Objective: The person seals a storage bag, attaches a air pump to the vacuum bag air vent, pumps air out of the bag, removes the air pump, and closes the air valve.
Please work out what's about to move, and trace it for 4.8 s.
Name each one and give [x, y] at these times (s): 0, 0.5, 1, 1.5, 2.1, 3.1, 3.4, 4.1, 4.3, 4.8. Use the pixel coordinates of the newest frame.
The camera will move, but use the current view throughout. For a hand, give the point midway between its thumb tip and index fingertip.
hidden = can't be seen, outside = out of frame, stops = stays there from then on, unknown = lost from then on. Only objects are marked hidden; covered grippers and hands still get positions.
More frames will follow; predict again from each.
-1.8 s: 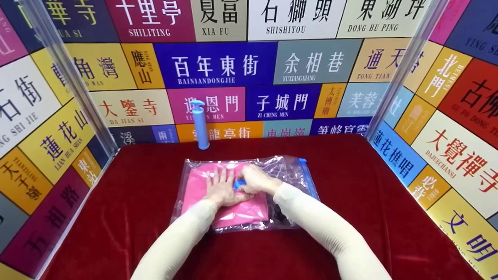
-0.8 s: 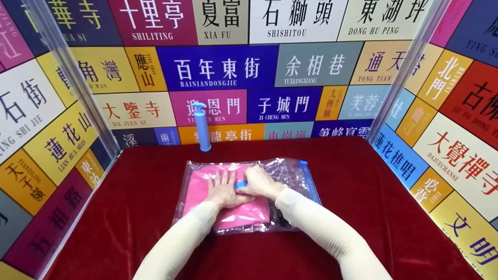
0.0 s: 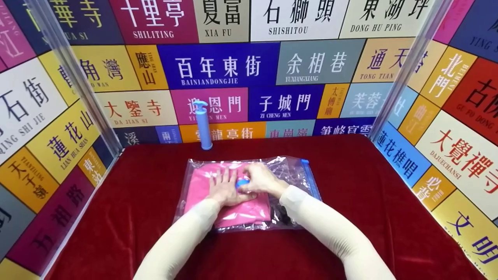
round blue valve cap: [244, 183] [243, 183] [243, 183] [243, 183] [243, 183] [243, 183] [243, 182] [246, 178] [249, 176] [259, 171]
right hand: [246, 179] [250, 183] [247, 183] [248, 180] [247, 181] [250, 183] [249, 182] [252, 179] [253, 178] [264, 171]

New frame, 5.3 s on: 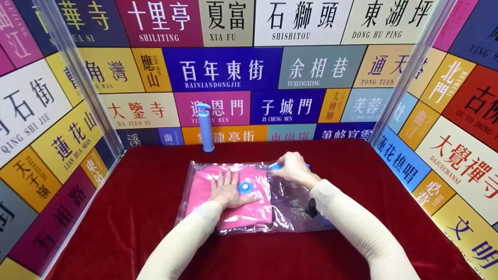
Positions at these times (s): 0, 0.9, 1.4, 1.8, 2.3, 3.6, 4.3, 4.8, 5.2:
round blue valve cap: [277, 166] [315, 165] [328, 173] [332, 179] stops
right hand: [279, 167] [318, 164] [331, 170] [335, 177] [335, 178] [297, 168] [258, 185] stops

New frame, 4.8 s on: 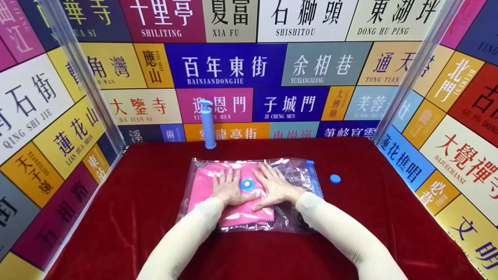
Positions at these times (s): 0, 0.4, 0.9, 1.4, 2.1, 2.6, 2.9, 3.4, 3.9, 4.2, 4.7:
blue hand air pump: [208, 125] [208, 125] [208, 125] [208, 125] [207, 124] [208, 125] [208, 125] [209, 124] [207, 122] [209, 122] [226, 125]

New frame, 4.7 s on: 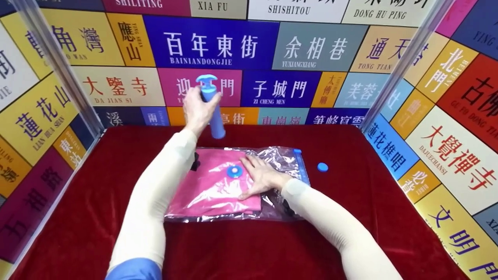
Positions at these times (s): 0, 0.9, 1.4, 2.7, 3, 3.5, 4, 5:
blue hand air pump: [212, 110] [232, 135] [235, 146] stops
left hand: [219, 90] [242, 110] [246, 122] [246, 128] [245, 132] [248, 136] [246, 146] [239, 168]

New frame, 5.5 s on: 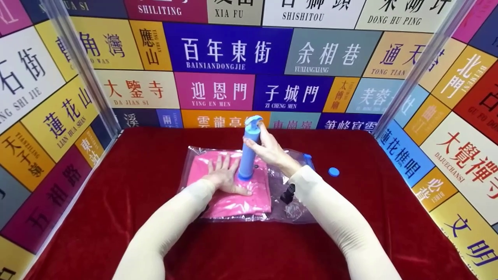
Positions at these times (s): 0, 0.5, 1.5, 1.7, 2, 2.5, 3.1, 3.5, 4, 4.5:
left hand: [249, 171] [249, 171] [254, 156] [254, 156] [254, 156] [258, 156] [258, 156] [254, 152] stops
right hand: [251, 129] [248, 137] [248, 138] [249, 138] [249, 144] [250, 145] [249, 135] [248, 133] [247, 133] [252, 135]

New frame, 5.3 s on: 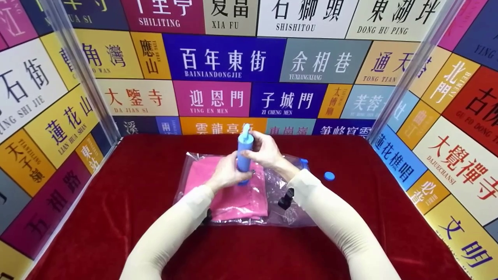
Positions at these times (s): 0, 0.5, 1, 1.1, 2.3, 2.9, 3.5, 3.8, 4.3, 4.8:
left hand: [253, 160] [245, 172] [245, 173] unknown

